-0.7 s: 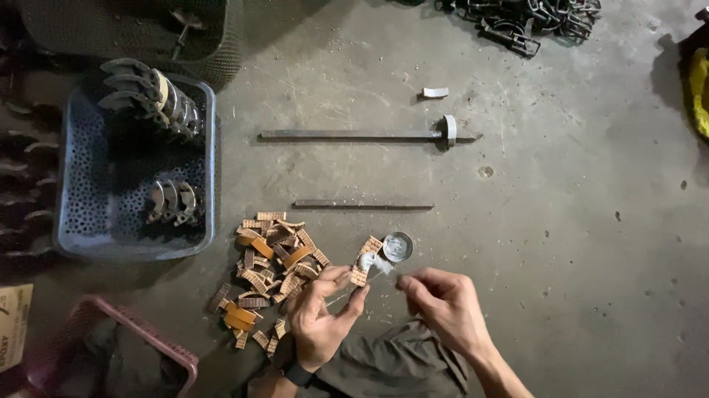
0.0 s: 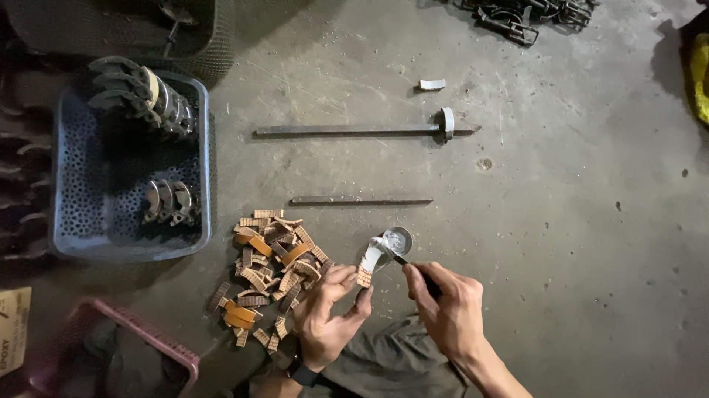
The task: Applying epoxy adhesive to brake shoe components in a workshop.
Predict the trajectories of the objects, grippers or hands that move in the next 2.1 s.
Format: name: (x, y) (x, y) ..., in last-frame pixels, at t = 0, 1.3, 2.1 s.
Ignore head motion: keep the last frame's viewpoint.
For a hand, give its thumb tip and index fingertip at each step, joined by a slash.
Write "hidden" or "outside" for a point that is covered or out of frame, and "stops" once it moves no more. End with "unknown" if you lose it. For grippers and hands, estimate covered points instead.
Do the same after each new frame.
dark epoxy spatula: (403, 263) (388, 275) (404, 262)
right hand: (409, 272)/(409, 270) (403, 275)/(395, 281) (410, 269)/(410, 266)

